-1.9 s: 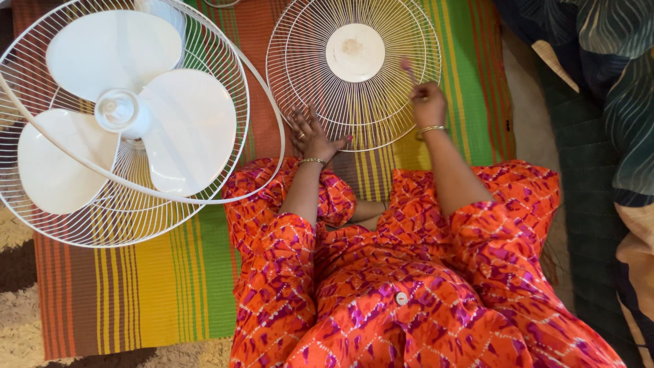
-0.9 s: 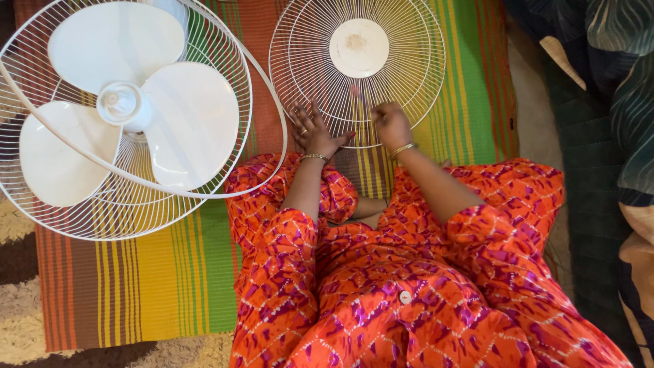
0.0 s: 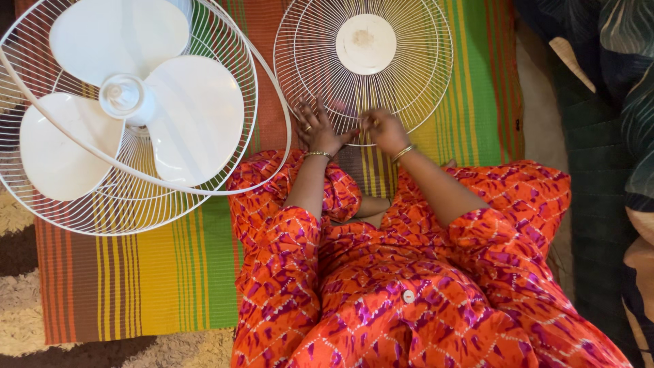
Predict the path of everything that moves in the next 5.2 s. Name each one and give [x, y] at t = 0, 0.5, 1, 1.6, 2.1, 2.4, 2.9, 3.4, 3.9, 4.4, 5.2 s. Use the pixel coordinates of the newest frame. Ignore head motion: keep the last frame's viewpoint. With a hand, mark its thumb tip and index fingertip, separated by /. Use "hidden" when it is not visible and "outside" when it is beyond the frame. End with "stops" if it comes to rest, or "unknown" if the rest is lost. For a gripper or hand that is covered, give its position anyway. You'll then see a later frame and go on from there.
round white wire fan grille: [365, 48] [365, 48] [365, 48] [371, 51] [379, 54] stops
pink and purple toothbrush: [350, 114] [354, 114] [388, 92] [405, 83] [416, 79] [388, 94] [413, 86] [407, 84] [399, 83] [408, 80] [427, 78]
left hand: [360, 134]/[314, 94] [360, 133]/[315, 93] [357, 134]/[315, 95] [328, 115]/[325, 111] [358, 132]/[357, 129] [356, 134]/[356, 126] [357, 134]/[354, 127] [368, 138]/[338, 103] [369, 137]/[327, 99] stops
right hand: [366, 125]/[362, 118] [366, 126]/[363, 121] [379, 124]/[398, 103] [404, 118]/[413, 94] [417, 100]/[422, 86] [400, 104]/[399, 100] [423, 98]/[426, 96] [416, 98]/[416, 98] [402, 98]/[402, 97] [421, 98]/[418, 92] [435, 98]/[432, 94]

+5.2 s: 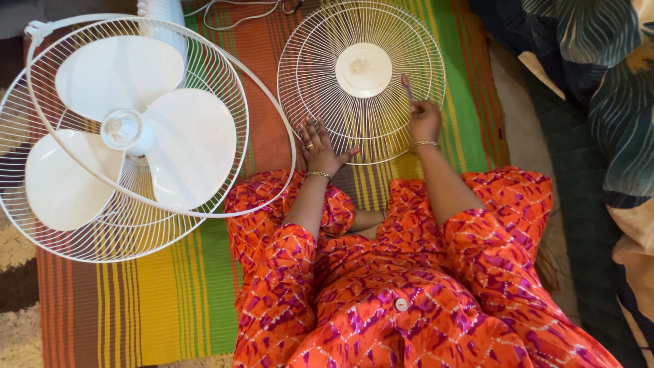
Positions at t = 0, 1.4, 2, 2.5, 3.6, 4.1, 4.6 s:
pink and purple toothbrush: [409, 91] [453, 110] hidden hidden hidden hidden hidden
white plastic fan rim ring: [206, 215] [206, 215] [267, 212] [363, 188] [359, 166] stops
left hand: [359, 152]/[316, 117] [147, 172]/[83, 187] [206, 137]/[182, 108] [227, 111]/[213, 78] [288, 123]/[284, 117] [284, 125]/[277, 117] [284, 123]/[276, 116]
right hand: [417, 109]/[415, 106] [429, 120]/[450, 115] [418, 107]/[430, 96] [455, 78]/[416, 71] [452, 88]/[453, 83] [448, 103]/[447, 98] [448, 102]/[445, 100]

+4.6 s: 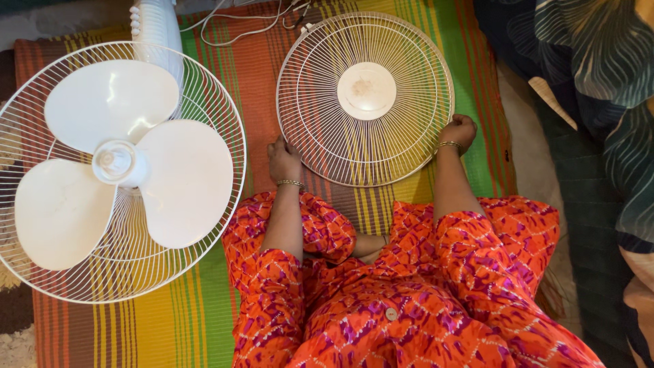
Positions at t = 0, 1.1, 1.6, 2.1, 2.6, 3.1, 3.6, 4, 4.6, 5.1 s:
round white wire fan grille: [366, 92] [360, 87] [362, 88] [369, 93] [360, 90] [342, 79] [338, 72] [337, 75] [350, 113] [390, 94]
pink and purple toothbrush: hidden [468, 128] [470, 140] [459, 138] [458, 140] [455, 150] [461, 162] [462, 157] [462, 145] [460, 170]
white plastic fan rim ring: [365, 185] [362, 182] [363, 180] [372, 176] [361, 176] [346, 160] [344, 147] [345, 151] [347, 208] [345, 191]
left hand: [290, 143]/[281, 135] [283, 147]/[285, 150] [275, 137]/[289, 140] [315, 168]/[298, 153] [308, 162]/[301, 153] [307, 154]/[303, 153] [327, 147]/[325, 147] [309, 157]/[314, 152] [262, 174]/[281, 184] [250, 165]/[266, 142]
right hand: [456, 122]/[453, 119] [451, 110]/[470, 113] [452, 118]/[437, 120] [456, 124]/[445, 129] [440, 128]/[432, 124] [419, 132]/[416, 123] [414, 125]/[411, 119] [421, 116]/[418, 116] [429, 127]/[420, 127] [465, 112]/[448, 101]

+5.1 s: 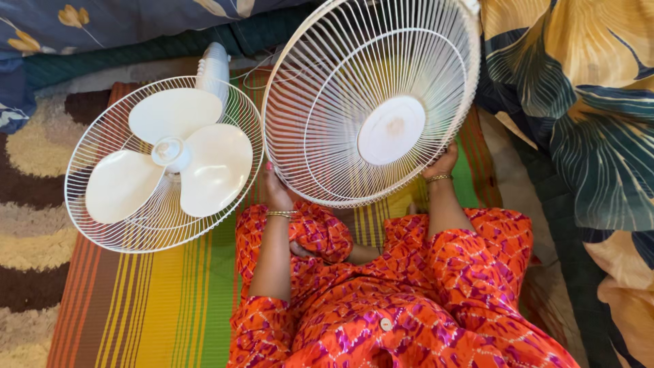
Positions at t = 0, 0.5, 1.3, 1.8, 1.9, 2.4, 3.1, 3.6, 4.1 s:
round white wire fan grille: [384, 118] [374, 130] [379, 143] [379, 144] [379, 143] [381, 152] [394, 158] [379, 157] [380, 139]
pink and purple toothbrush: [437, 168] [425, 185] stops
white plastic fan rim ring: [347, 204] [376, 45] [393, 99] [394, 101] [393, 101] [403, 114] [399, 121] [372, 120] [376, 86]
left hand: [264, 166]/[279, 152] [264, 98]/[266, 84] [323, 115]/[315, 108] [321, 118]/[311, 111] [319, 115]/[309, 112] [337, 129]/[326, 139] [375, 145]/[354, 146] [363, 140]/[333, 127] [345, 109]/[326, 102]
right hand: [452, 135]/[436, 127] [494, 119]/[476, 103] [483, 105]/[484, 97] [485, 106]/[478, 103] [483, 106]/[475, 104] [449, 125]/[456, 105] [418, 124]/[434, 114] [389, 147]/[432, 121] [429, 113]/[461, 98]

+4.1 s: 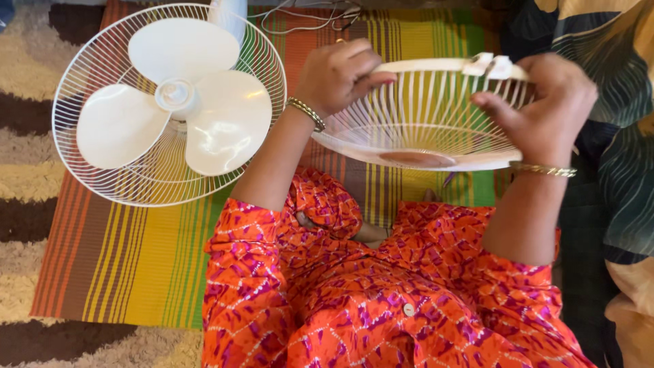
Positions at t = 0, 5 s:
round white wire fan grille: [421, 125] [474, 124]
left hand: [394, 86]/[371, 74] [337, 143]/[344, 128]

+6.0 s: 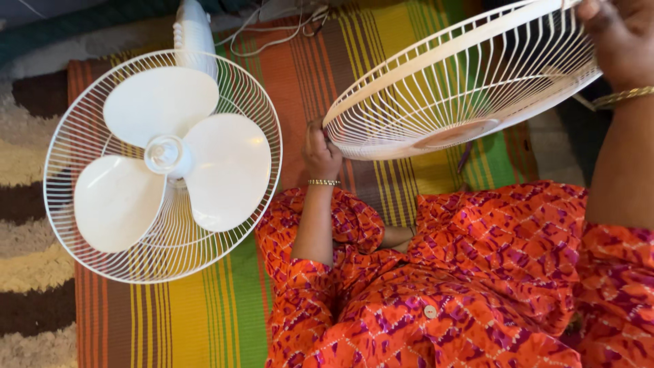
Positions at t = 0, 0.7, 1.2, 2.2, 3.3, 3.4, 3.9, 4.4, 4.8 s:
round white wire fan grille: [460, 102] [454, 111] [454, 118] [475, 173] [463, 159] [448, 164] [440, 155] [434, 138] [428, 130]
white plastic fan rim ring: [429, 57] [403, 82] [403, 86] [428, 117] [449, 78] [440, 82] [450, 60] [456, 48] [455, 39]
left hand: [322, 139]/[324, 120] [338, 130]/[336, 132] [347, 130]/[342, 136] [381, 133]/[382, 121] [374, 103]/[373, 97] [388, 98]/[389, 84] [435, 64]/[394, 80] [427, 58]/[386, 74] [427, 61]/[405, 44]

